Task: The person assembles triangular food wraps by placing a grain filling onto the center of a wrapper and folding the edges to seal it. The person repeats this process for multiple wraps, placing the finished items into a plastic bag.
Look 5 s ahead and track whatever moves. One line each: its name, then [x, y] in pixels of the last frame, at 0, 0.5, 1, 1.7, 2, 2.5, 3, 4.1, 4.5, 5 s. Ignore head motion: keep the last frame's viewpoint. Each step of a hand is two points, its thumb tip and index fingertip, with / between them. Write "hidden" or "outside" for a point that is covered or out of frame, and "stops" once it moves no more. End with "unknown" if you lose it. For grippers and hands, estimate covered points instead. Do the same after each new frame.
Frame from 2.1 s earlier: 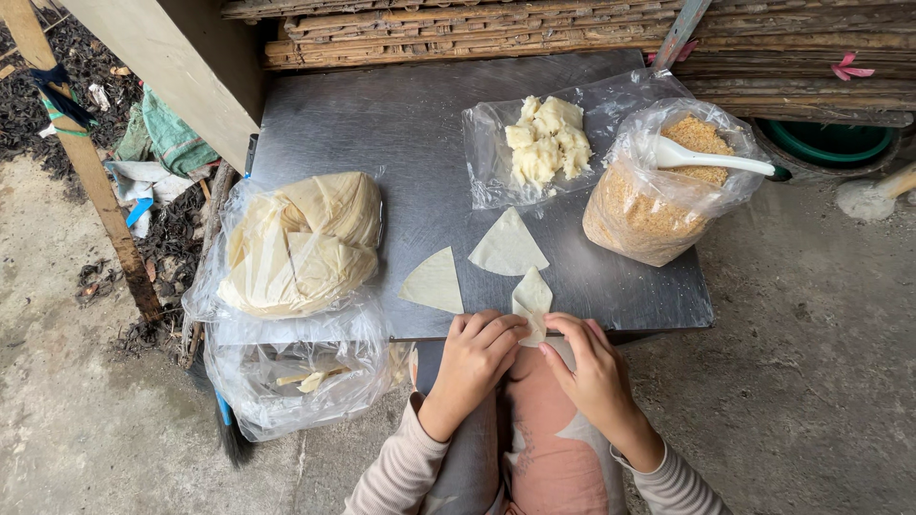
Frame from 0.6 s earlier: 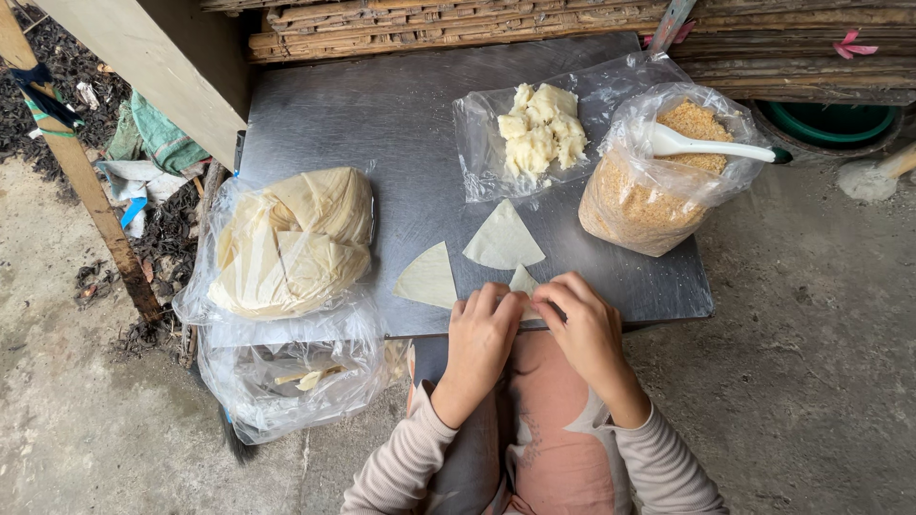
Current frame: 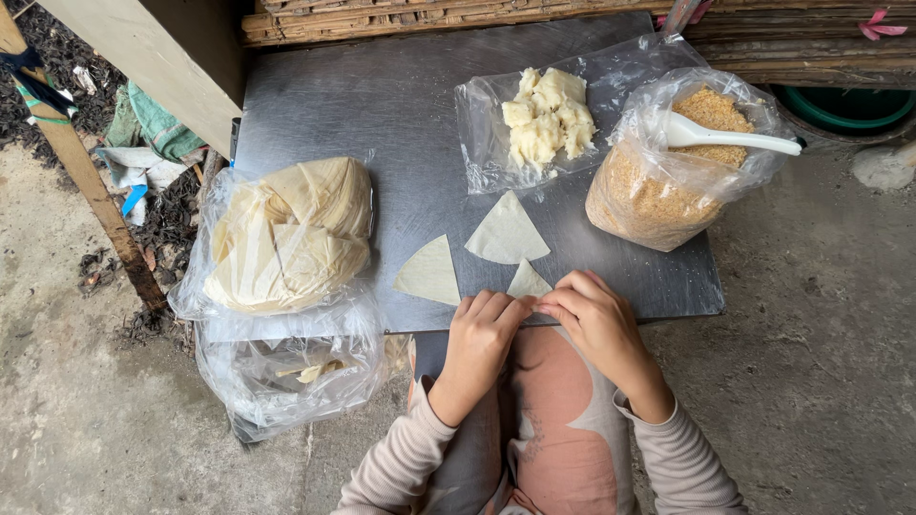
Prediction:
left hand: [522, 317]/[530, 303] [519, 316]/[529, 299] [519, 313]/[526, 292] [515, 307]/[524, 285] [525, 300]/[524, 282] [521, 299]/[521, 285] [521, 298]/[521, 277] [520, 291]/[518, 265] [518, 288]/[520, 261] [521, 292]/[516, 274]
right hand: [542, 308]/[545, 300] [541, 307]/[542, 296] [543, 299]/[539, 290] [540, 296]/[536, 282] [544, 293]/[536, 279] [535, 292]/[534, 281] [538, 292]/[534, 276] [540, 284]/[531, 260] [542, 281]/[530, 262] [568, 277]/[570, 250]

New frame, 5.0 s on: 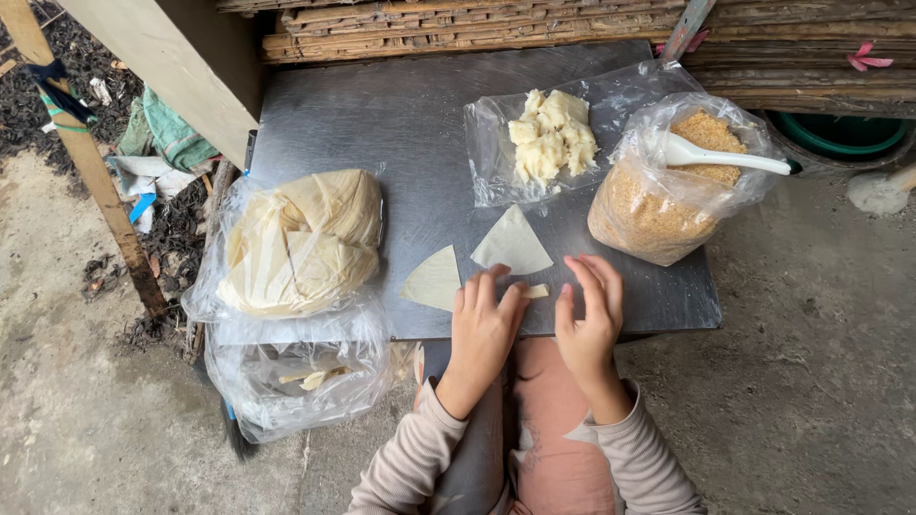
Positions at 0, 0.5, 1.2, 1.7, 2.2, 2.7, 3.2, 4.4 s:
pale triangular pastry wrapper: [528, 292] [294, 378] stops
pale triangular pastry wrapper: [511, 245] [511, 245] [513, 238] [537, 292] [540, 298] [540, 302] [540, 302] [533, 310]
white plastic spoon: [716, 157] [716, 157] [699, 153] [695, 149] [716, 130] [735, 139] [722, 143] [564, 319]
left hand: [524, 298]/[520, 281] [306, 380]/[270, 362] [525, 259]/[520, 252] [553, 334]/[556, 305] [526, 332]/[529, 304] [529, 330]/[521, 316] [513, 322]/[507, 315] [511, 340]/[509, 333]
right hand: [570, 285]/[572, 258] [575, 292]/[572, 278] [739, 145]/[742, 141] [725, 167]/[725, 146] [740, 109]/[741, 119] [805, 111]/[817, 84] [790, 125]/[782, 102] [602, 329]/[599, 312]

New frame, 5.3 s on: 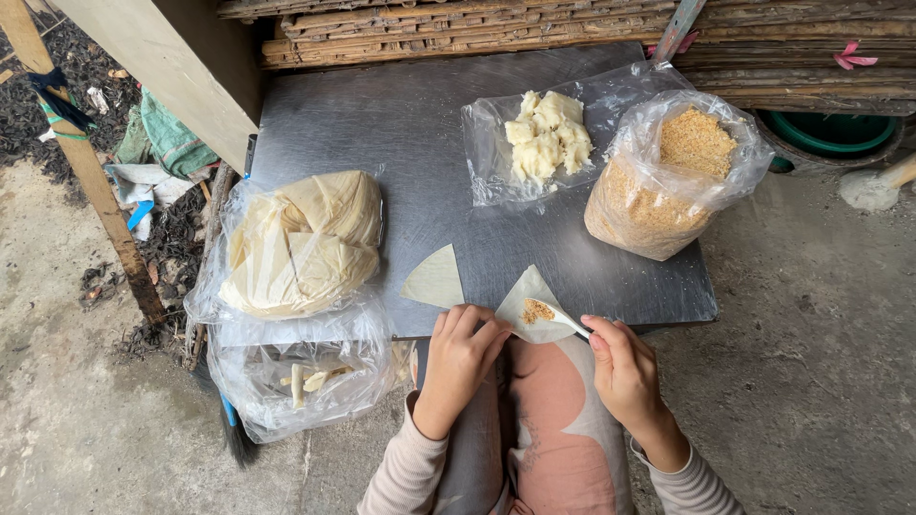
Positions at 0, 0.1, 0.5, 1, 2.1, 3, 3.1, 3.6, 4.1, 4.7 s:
pale triangular pastry wrapper: [534, 308] [533, 307] [537, 306] [539, 307] [536, 302] [535, 297] [536, 292] [535, 287] stops
white plastic spoon: [565, 319] [565, 317] [577, 310] [751, 203] [720, 150] stops
left hand: [505, 334]/[501, 327] [507, 331]/[502, 324] [513, 329]/[514, 317] [521, 329]/[520, 317] [521, 350]/[529, 318] [528, 318]/[526, 310] [529, 308]/[527, 306] [531, 293]/[528, 287] [534, 310]/[527, 299] [536, 300]/[529, 291]
right hand: [591, 333]/[591, 316] [592, 333]/[591, 316] [617, 319]/[611, 301] [815, 223]/[834, 205] [555, 349]/[554, 321] [550, 316]/[552, 305] [551, 306]/[555, 299] [544, 293]/[553, 287] [549, 301]/[546, 291] [543, 297]/[546, 293]

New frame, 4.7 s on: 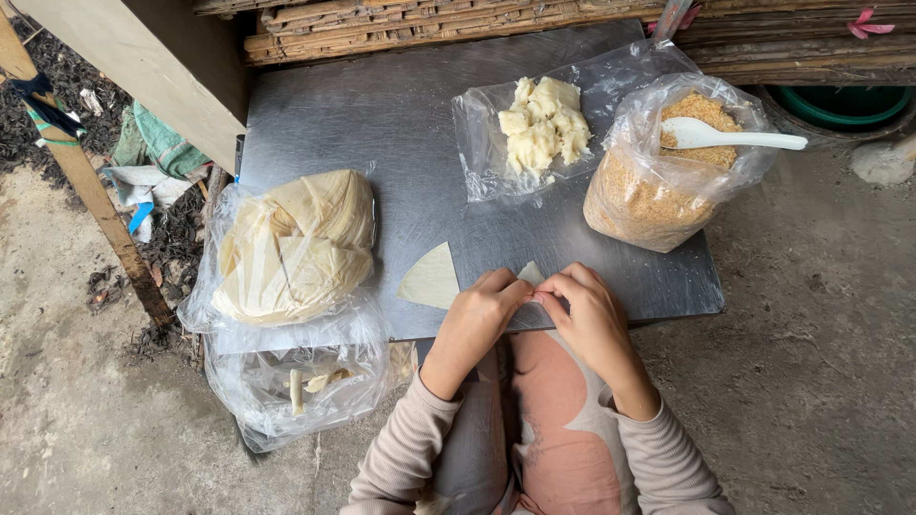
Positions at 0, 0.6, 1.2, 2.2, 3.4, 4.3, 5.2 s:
pale triangular pastry wrapper: [531, 280] [529, 279] [528, 276] [526, 274] [518, 272] [518, 266] [400, 314]
left hand: [532, 299]/[525, 290] [519, 303]/[523, 288] [510, 304]/[521, 284] [513, 298]/[521, 277] [518, 282]/[518, 260] [506, 283]/[517, 251] [399, 335]/[389, 316]
right hand: [541, 295]/[543, 290] [535, 296]/[538, 287] [538, 296]/[535, 281] [534, 288]/[532, 272] [536, 275]/[530, 263] [533, 269]/[531, 248] [562, 275]/[554, 257]

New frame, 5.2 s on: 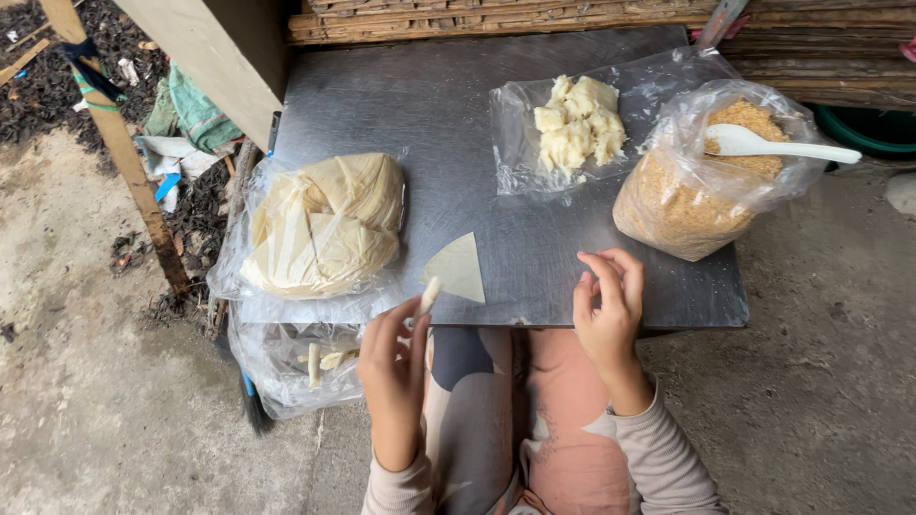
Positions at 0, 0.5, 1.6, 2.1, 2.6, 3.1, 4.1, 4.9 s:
pale triangular pastry wrapper: [428, 298] [467, 309] [484, 309] [494, 315] [489, 316] [490, 328] [553, 337] [410, 361]
left hand: [425, 318]/[417, 299] [454, 330]/[451, 309] [469, 326]/[465, 313] [478, 333]/[474, 322] [473, 330]/[467, 323] [466, 352]/[460, 338] [509, 355]/[518, 352] [310, 382]/[298, 372]
right hand: [588, 274]/[583, 254] [556, 243]/[557, 206] [522, 339]/[484, 319] [530, 333]/[494, 314] [536, 341]/[505, 319] [520, 353]/[484, 323] [600, 330]/[588, 316] [533, 372]/[513, 359]

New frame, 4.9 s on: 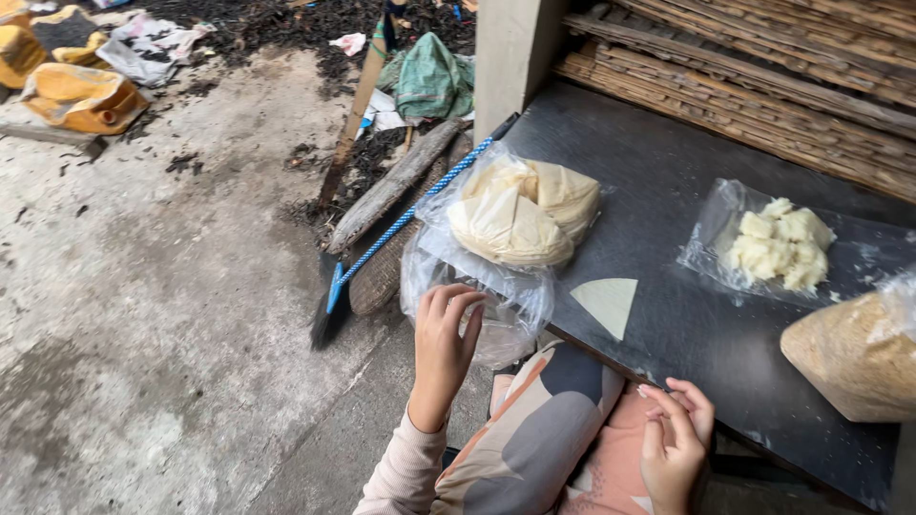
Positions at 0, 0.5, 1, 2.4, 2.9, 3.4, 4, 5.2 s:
pale triangular pastry wrapper: [542, 343] [460, 314] stops
pale triangular pastry wrapper: [608, 303] [689, 276] [775, 352] [815, 306] [796, 300] [822, 294] [793, 297] [819, 277]
left hand: [483, 310]/[483, 297] [629, 327]/[625, 321] [671, 314]/[669, 313] [665, 345]/[671, 332] stops
right hand: [655, 412]/[646, 389] [678, 425]/[677, 400] [685, 427]/[692, 407] [707, 338]/[688, 298] [713, 335]/[698, 299] [723, 344]/[689, 304] [696, 341]/[689, 307] [734, 354]/[692, 310]

